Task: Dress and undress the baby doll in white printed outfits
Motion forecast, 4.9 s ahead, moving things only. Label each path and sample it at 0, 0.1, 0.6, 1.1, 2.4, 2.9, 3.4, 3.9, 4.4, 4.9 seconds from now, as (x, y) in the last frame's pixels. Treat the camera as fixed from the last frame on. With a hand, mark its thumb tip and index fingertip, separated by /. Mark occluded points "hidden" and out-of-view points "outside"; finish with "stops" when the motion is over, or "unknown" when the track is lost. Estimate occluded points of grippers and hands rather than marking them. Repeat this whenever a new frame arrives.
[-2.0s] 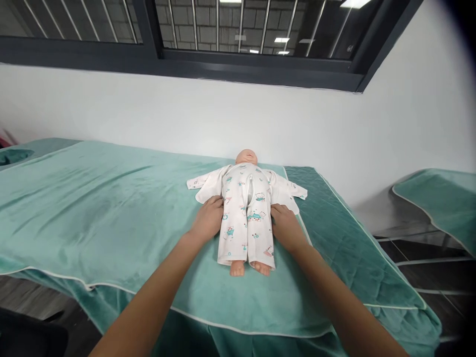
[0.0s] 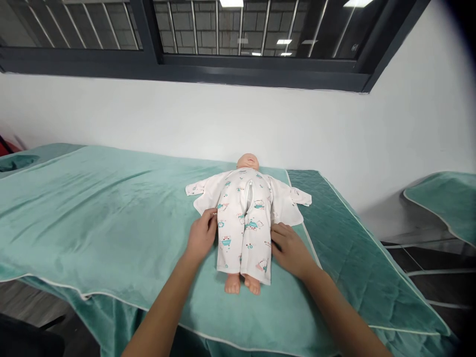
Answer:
white printed baby shirt: (248, 183) (248, 183) (248, 183) (247, 184) (241, 183) (238, 184) (241, 185) (245, 188) stops
right hand: (269, 239)/(264, 243) (271, 241)/(265, 245) (292, 214)/(301, 217) (304, 214)/(306, 216) (270, 190)/(267, 186) (247, 177)/(244, 170) (239, 181)/(241, 175) (263, 216)/(269, 197) (269, 264)/(269, 241) (243, 269)/(235, 266)

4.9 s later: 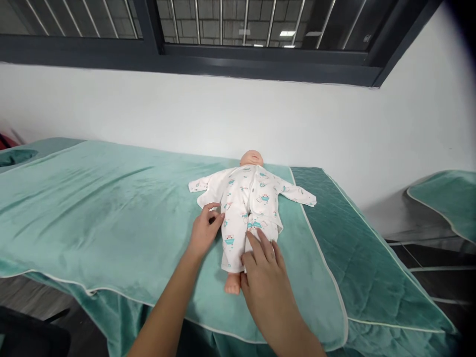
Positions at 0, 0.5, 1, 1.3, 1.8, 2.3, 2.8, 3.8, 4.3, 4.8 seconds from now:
white printed baby pants: (248, 229) (248, 231) (250, 235) (249, 234) (250, 235) (250, 236) (250, 235) (250, 245) stops
left hand: (223, 214)/(221, 207) (220, 215)/(221, 209) (223, 217)/(224, 223) (222, 214)/(222, 225) (221, 212)/(221, 224) (220, 212)/(222, 221) (219, 212)/(222, 219) (207, 199)/(204, 198) (238, 180)/(236, 186) (248, 159)/(248, 164)
right hand: (250, 267)/(241, 264) (244, 277)/(236, 279) (279, 289)/(271, 269) (274, 282)/(269, 272) (278, 290)/(277, 290) (264, 282)/(258, 272) (251, 279)/(245, 272) (278, 234)/(277, 223) (256, 161)/(258, 168) (254, 164)/(257, 169)

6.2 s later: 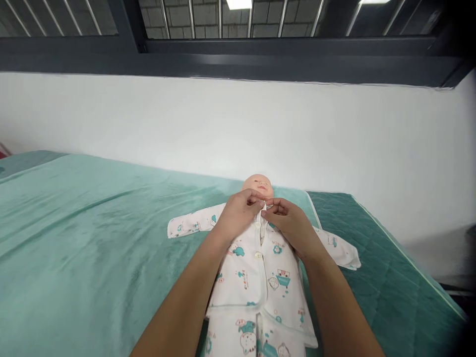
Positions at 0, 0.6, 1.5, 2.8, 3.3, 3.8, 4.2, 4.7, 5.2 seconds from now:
left hand: (264, 202)/(267, 200) (263, 209)/(266, 199) (257, 204)/(265, 210) (262, 226)/(262, 229) (264, 228)/(264, 229) (268, 231)/(264, 227) (267, 231)/(264, 225) (264, 229)/(260, 225) (261, 228)/(261, 223)
right hand: (263, 211)/(264, 206) (262, 218)/(264, 206) (269, 210)/(265, 215) (274, 232)/(271, 232) (270, 233)/(267, 228) (260, 243)/(264, 230) stops

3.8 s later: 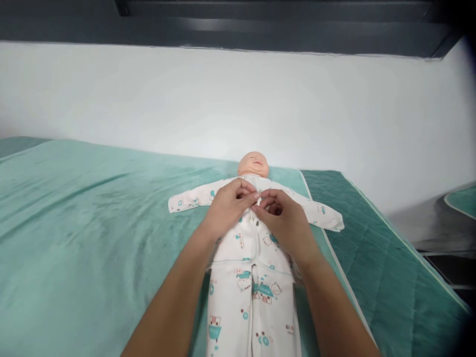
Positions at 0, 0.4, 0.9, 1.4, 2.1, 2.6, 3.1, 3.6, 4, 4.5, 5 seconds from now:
left hand: (262, 194)/(259, 193) (261, 195)/(259, 191) (259, 193)/(255, 191) (255, 193)/(256, 189) (255, 195)/(256, 191) (254, 199)/(254, 202) (255, 219)/(252, 221) (255, 217)/(250, 219) (256, 219)/(252, 221) (258, 221)/(254, 222) (263, 221)/(252, 219)
right hand: (255, 206)/(258, 196) (254, 209)/(255, 196) (254, 209)/(255, 194) (255, 206)/(258, 195) (266, 200)/(260, 204) (262, 209)/(269, 219) (255, 232)/(268, 232) (262, 230)/(267, 231) (265, 225)/(272, 235) (260, 217)/(262, 223) (262, 212)/(261, 226)

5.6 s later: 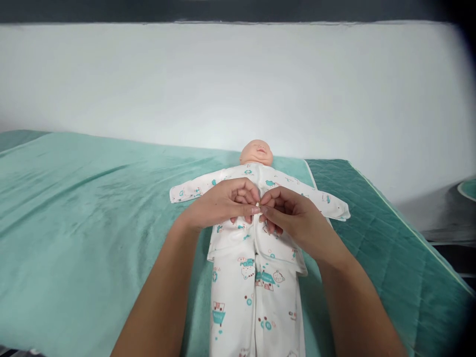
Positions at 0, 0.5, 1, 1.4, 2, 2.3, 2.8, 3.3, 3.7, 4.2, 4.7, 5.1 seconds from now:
left hand: (264, 210)/(258, 205) (258, 213)/(257, 207) (248, 185)/(243, 189) (230, 175)/(232, 176) (232, 176)/(234, 180) (232, 176)/(235, 180) (229, 174)/(231, 176) (229, 173)/(232, 175) (229, 175)/(233, 176) (229, 175)/(233, 177) (237, 172)/(245, 167) (260, 183)/(267, 167)
right hand: (262, 205)/(262, 207) (263, 205)/(263, 206) (270, 201)/(270, 205) (253, 241)/(245, 245) (256, 251)/(257, 270) (251, 248)/(249, 262) (235, 259)/(227, 272) (234, 252)/(222, 260) (260, 217)/(248, 220) (270, 193)/(269, 176) (264, 197)/(262, 176) (262, 198)/(260, 176)

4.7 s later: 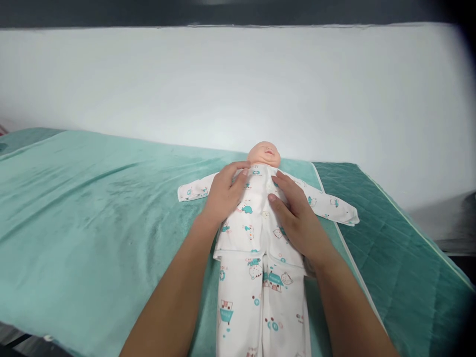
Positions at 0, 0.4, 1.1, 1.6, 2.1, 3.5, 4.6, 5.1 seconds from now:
left hand: (246, 172)/(253, 168) (269, 184)/(276, 168) (267, 183)/(275, 170) (267, 184)/(275, 171) (268, 184)/(275, 172) (266, 182)/(275, 170) (267, 183)/(274, 169) (197, 199)/(203, 180)
right hand: (272, 198)/(271, 177) (270, 199)/(268, 177) (275, 186)/(270, 172) (273, 190)/(269, 172) (271, 194)/(270, 173) (272, 188)/(268, 171) (281, 183)/(275, 171) (305, 186)/(305, 176)

